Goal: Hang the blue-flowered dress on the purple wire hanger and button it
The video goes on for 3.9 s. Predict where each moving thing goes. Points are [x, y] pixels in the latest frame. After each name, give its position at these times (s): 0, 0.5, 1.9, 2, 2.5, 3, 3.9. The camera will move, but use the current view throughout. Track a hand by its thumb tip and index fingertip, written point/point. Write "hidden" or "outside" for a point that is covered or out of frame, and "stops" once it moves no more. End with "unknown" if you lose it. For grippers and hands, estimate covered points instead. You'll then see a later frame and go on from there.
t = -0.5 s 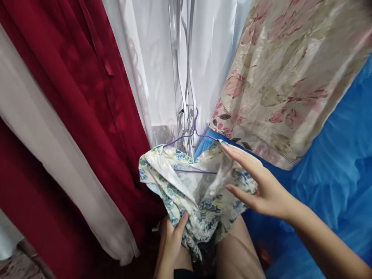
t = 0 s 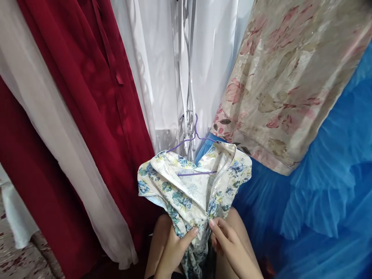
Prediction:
blue-flowered white dress: [195, 200] [193, 196] [195, 187] [198, 186] [196, 183] [202, 180] [219, 198]
right hand: [210, 219]/[211, 234] [208, 219]/[208, 233] [202, 155]/[197, 160] [205, 158]/[198, 162] [198, 170]/[197, 179] [202, 188]/[201, 199] [236, 213]/[237, 217]

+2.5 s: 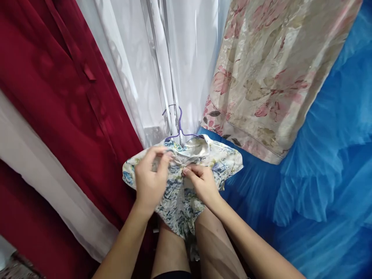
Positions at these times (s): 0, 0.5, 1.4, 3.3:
blue-flowered white dress: [183, 186] [193, 180] [211, 196] [200, 225]
left hand: [168, 154]/[169, 153] [128, 170]/[125, 176] [190, 215]/[194, 216] [136, 202]/[143, 199]
right hand: [186, 170]/[185, 180] [191, 189]/[190, 201] [231, 209]/[231, 213] [223, 199]/[229, 198]

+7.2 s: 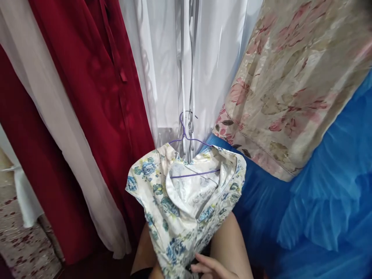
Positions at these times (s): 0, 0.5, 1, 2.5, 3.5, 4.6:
blue-flowered white dress: hidden [177, 200] [178, 202] [183, 184] [185, 193] [196, 185]

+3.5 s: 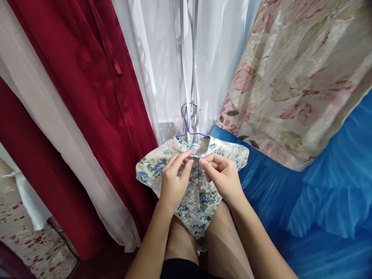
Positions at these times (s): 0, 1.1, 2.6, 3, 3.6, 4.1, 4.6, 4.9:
blue-flowered white dress: [195, 190] [202, 180] hidden [253, 242] [215, 198] [206, 200] [197, 182] [190, 181]
left hand: [191, 164]/[193, 156] [159, 186]/[160, 180] [215, 212]/[221, 210] [199, 233]/[190, 241] [183, 200]/[185, 215] [168, 203]/[162, 212] [146, 161]/[147, 161] [140, 150]/[144, 148]
right hand: [200, 159]/[202, 167] [220, 192]/[219, 202] unknown

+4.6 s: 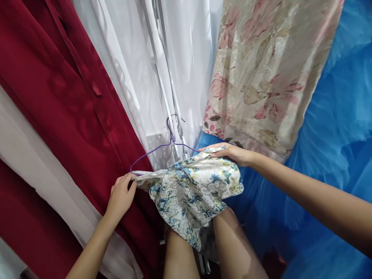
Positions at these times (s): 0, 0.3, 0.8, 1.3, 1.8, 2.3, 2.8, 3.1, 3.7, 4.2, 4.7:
blue-flowered white dress: [192, 194] [183, 194] [187, 209] [180, 238] [159, 271] [183, 200] [190, 210] [190, 206] [191, 205] [198, 191] [197, 190]
purple wire hanger: [172, 150] [174, 146] [174, 147] [125, 184] [152, 219] [186, 139] [186, 150] stops
left hand: [137, 180]/[139, 179] [129, 169]/[132, 167] [139, 161]/[140, 170] [130, 162]/[138, 168] [197, 175]/[193, 168] [131, 197]/[147, 183] [162, 214]/[160, 211] [164, 219]/[161, 217] [163, 225]/[145, 225] [206, 228]/[205, 227] [207, 229]/[206, 229]
right hand: [211, 158]/[199, 151] [212, 155]/[201, 151] [224, 151]/[233, 159] [220, 269]/[189, 237] [202, 211]/[196, 174] [220, 164]/[216, 137] [221, 187]/[215, 159] [202, 223]/[200, 226] [206, 221]/[214, 237] [206, 227]/[212, 241] [206, 229]/[207, 238]

